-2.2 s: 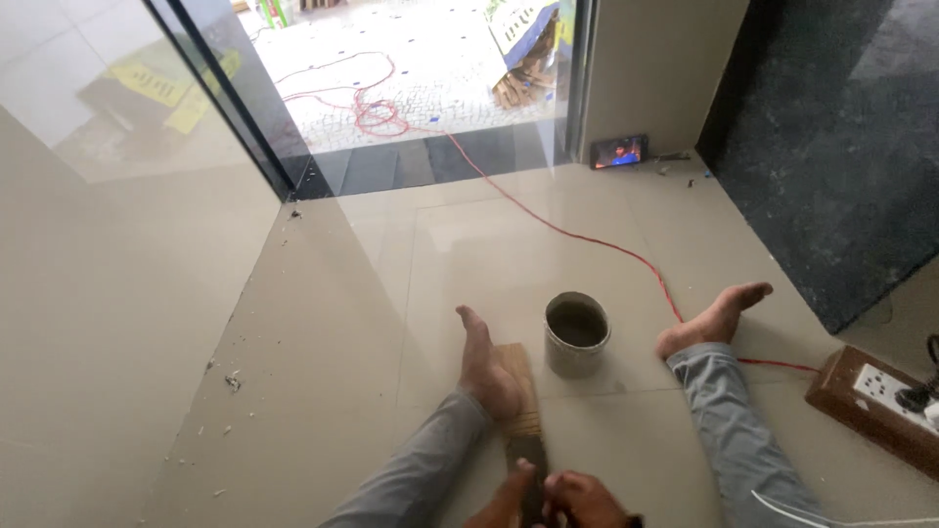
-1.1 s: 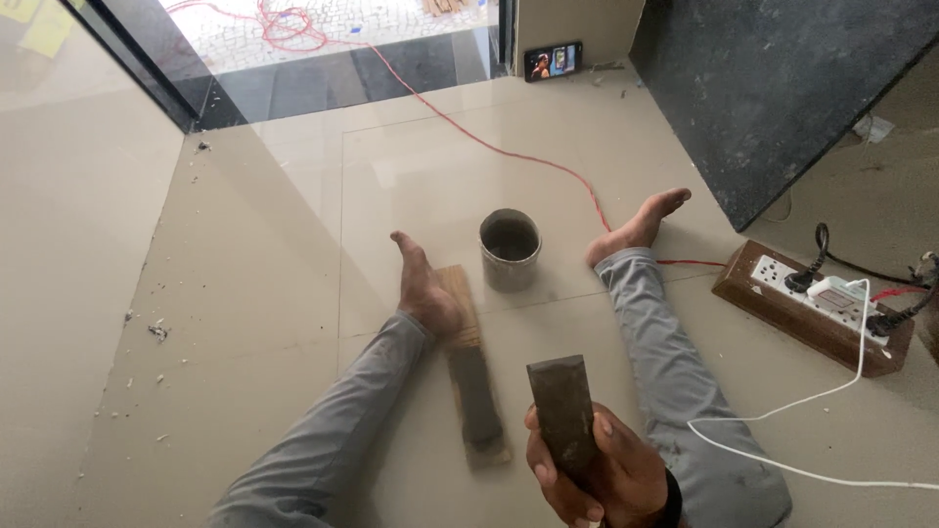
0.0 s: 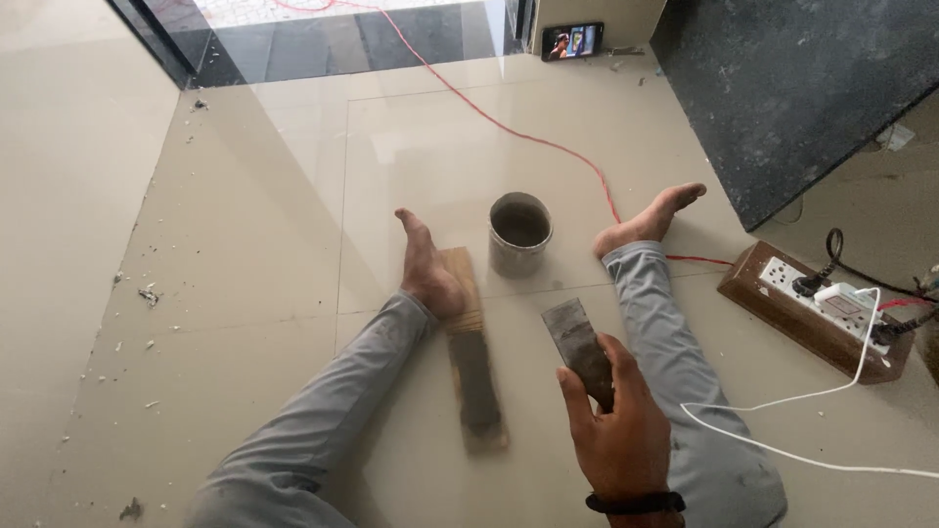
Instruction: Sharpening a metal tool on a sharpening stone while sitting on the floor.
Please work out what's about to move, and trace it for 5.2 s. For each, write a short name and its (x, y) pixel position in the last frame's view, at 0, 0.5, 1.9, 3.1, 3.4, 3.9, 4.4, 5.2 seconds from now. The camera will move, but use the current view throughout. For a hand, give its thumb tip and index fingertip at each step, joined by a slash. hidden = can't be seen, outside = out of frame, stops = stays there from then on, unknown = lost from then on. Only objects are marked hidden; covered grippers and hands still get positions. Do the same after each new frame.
wide metal chisel with wooden handle: (593, 374) (565, 381) (537, 221) (569, 458) (565, 454) (562, 452) (563, 460) (568, 401)
left hand: (398, 209)/(443, 235) (391, 218)/(436, 242) (388, 203)/(419, 220) (512, 413)/(508, 413) (509, 391)/(498, 414) (499, 382)/(492, 416) (497, 403)/(490, 430) (509, 443)/(492, 398)
right hand: (564, 371)/(602, 335) (553, 382)/(556, 367) (534, 236)/(547, 232) (560, 424)/(546, 460) (556, 422)/(545, 459) (552, 422)/(544, 458) (547, 434)/(545, 468) (521, 391)/(527, 368)

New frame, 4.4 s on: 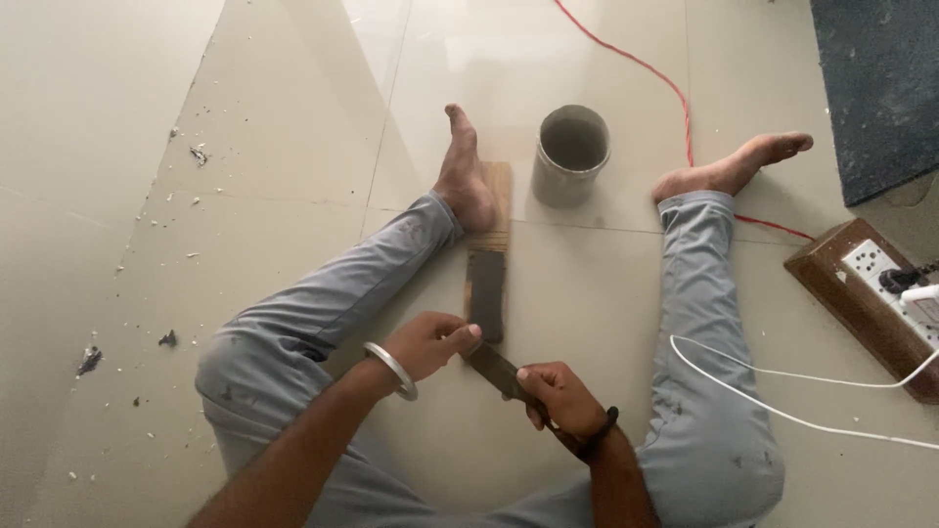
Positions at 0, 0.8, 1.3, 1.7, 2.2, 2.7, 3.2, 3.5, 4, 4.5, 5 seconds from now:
wide metal chisel with wooden handle: (528, 396) (553, 344) (536, 357) (532, 367) (526, 361) (528, 340) (528, 349) (533, 312) (531, 311) (530, 321) (536, 362)
left hand: (476, 329)/(467, 352) (485, 369)/(480, 325) (482, 381)/(488, 316) (473, 397)/(482, 330) (482, 399)/(478, 318) (487, 384)/(483, 305) (488, 389)/(481, 309) (495, 366)/(487, 290) (493, 358)/(485, 288) (485, 375)/(484, 303) (489, 393)/(491, 317)
right hand: (519, 369)/(510, 399) (509, 324)/(523, 304) (501, 338)/(505, 313) (507, 353)/(505, 330) (501, 353)/(493, 321) (499, 333)/(497, 308) (501, 341)/(497, 313) (496, 317)/(495, 291) (497, 315)/(497, 290) (495, 326)/(495, 301) (502, 348)/(499, 316)

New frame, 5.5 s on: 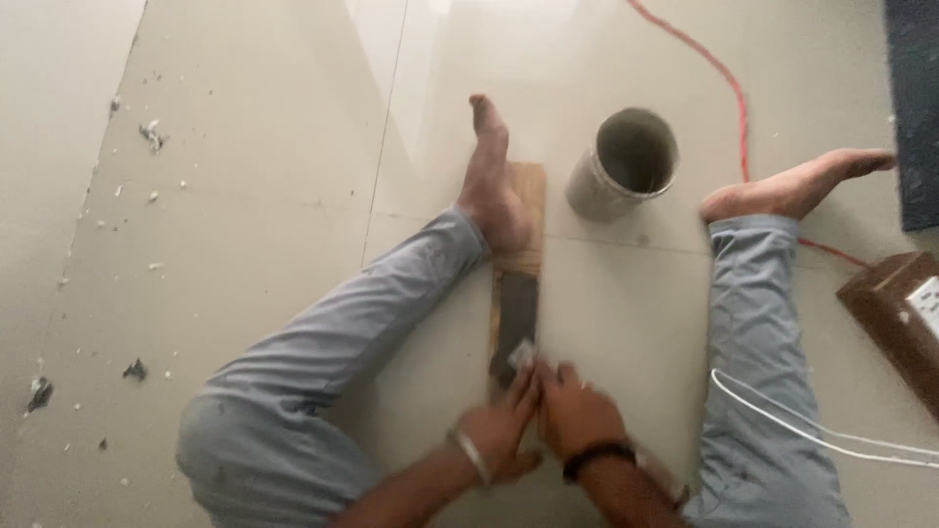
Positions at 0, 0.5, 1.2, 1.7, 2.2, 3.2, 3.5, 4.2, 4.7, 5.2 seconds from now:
wide metal chisel with wooden handle: (588, 421) (591, 438) (607, 377) (583, 371) (583, 362) (586, 379) (580, 398) (583, 409) (583, 365) (604, 329)
left hand: (537, 456)/(536, 364) (546, 469)/(536, 369) (555, 410)/(549, 333) (537, 421)/(532, 336) (544, 405)/(533, 321) (527, 187)/(498, 90) (541, 200)/(503, 110) (540, 443)/(524, 348) (537, 403)/(527, 314) (546, 379)/(551, 292)
right hand: (550, 389)/(544, 351) (549, 398)/(549, 363) (562, 361)/(562, 331) (544, 364)/(542, 332) (542, 356)/(542, 322) (537, 356)/(545, 333) (543, 319)/(549, 311) (546, 383)/(542, 349) (539, 348)/(540, 320) (561, 325)/(562, 293)

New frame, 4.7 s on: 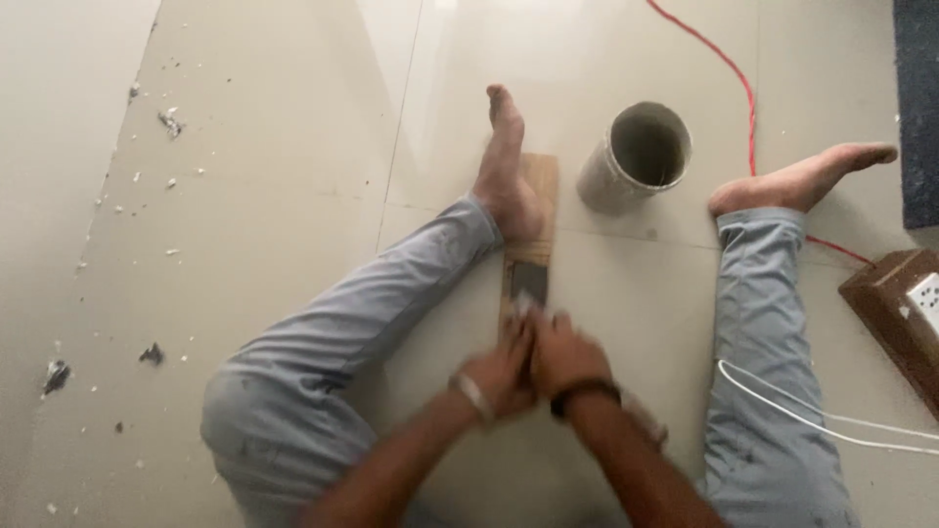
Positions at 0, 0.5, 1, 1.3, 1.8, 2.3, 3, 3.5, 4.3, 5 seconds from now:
wide metal chisel with wooden handle: (582, 367) (602, 332) (600, 327) (601, 401) (595, 426) (586, 389) (595, 326) (601, 349) (603, 395) (606, 415)
left hand: (539, 404)/(529, 318) (548, 381)/(551, 297) (557, 377)/(551, 294) (556, 439)/(542, 345) (546, 449)/(541, 353) (541, 417)/(532, 323) (548, 382)/(540, 295) (549, 401)/(543, 314) (547, 428)/(556, 343) (556, 443)/(554, 349)
right hand: (541, 351)/(541, 324) (561, 328)/(562, 298) (560, 323)/(564, 300) (556, 379)/(554, 338) (548, 381)/(549, 347) (547, 355)/(542, 318) (550, 329)/(548, 301) (553, 346)/(550, 312) (564, 369)/(567, 340) (560, 388)/(564, 354)

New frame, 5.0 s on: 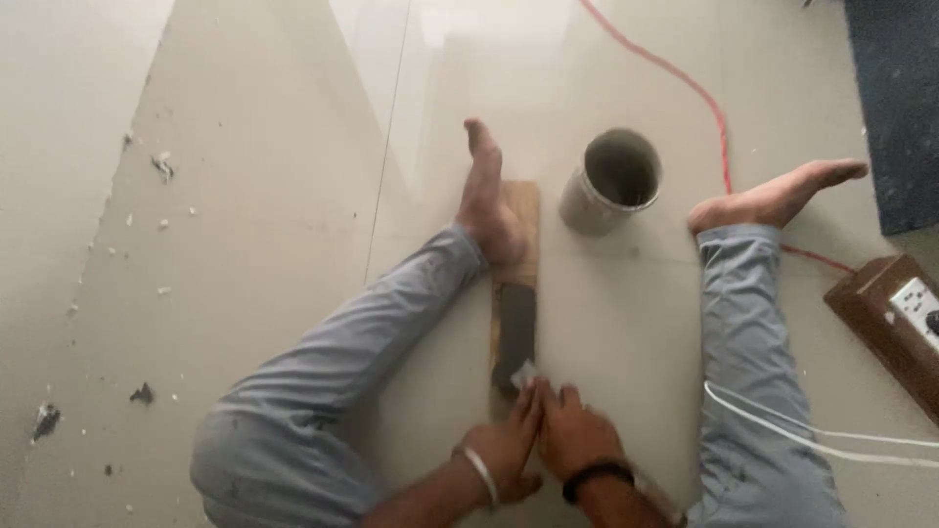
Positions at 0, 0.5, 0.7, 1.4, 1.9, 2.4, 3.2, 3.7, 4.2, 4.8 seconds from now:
wide metal chisel with wooden handle: (588, 440) (576, 444) (577, 379) (574, 355) (583, 380) (590, 395) (585, 385) (591, 380) (589, 346) (590, 368)
left hand: (539, 470)/(536, 373) (533, 471)/(525, 368) (542, 416)/(530, 334) (541, 393)/(528, 316) (554, 414)/(538, 329) (561, 438)/(537, 337) (550, 338)/(532, 257) (505, 172)/(483, 148) unknown
right hand: (542, 413)/(547, 377) (535, 405)/(539, 376) (538, 369)/(545, 346) (536, 353)/(544, 333) (546, 363)/(552, 342) (546, 372)/(554, 359) (549, 371)/(556, 356) (545, 346)/(554, 329) (539, 339)/(549, 312) (543, 354)/(553, 340)

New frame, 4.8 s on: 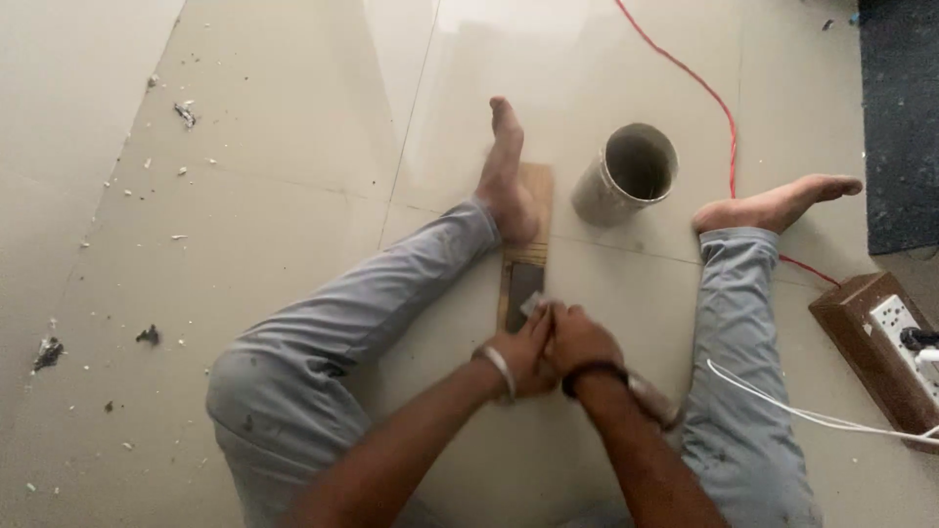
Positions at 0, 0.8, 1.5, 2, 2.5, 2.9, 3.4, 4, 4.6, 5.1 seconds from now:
wide metal chisel with wooden handle: (593, 353) (591, 402) (587, 353) (584, 407) (580, 404) (574, 371) (576, 357) (585, 390) (583, 383) (581, 356)
left hand: (555, 394)/(545, 313) (558, 426)/(543, 341) (549, 385)/(536, 308) (542, 440)/(533, 356) (536, 430)/(528, 339) (533, 401)/(523, 316) (532, 388)/(527, 309) (541, 411)/(542, 329) (542, 406)/(537, 324) (528, 314)/(528, 237)
right hand: (549, 339)/(558, 326) (543, 370)/(552, 350) (542, 337)/(552, 323) (536, 386)/(546, 366) (527, 371)/(539, 348) (529, 347)/(541, 331) (533, 336)/(542, 325) (544, 355)/(554, 342) (543, 351)/(553, 333) (542, 335)/(551, 323)

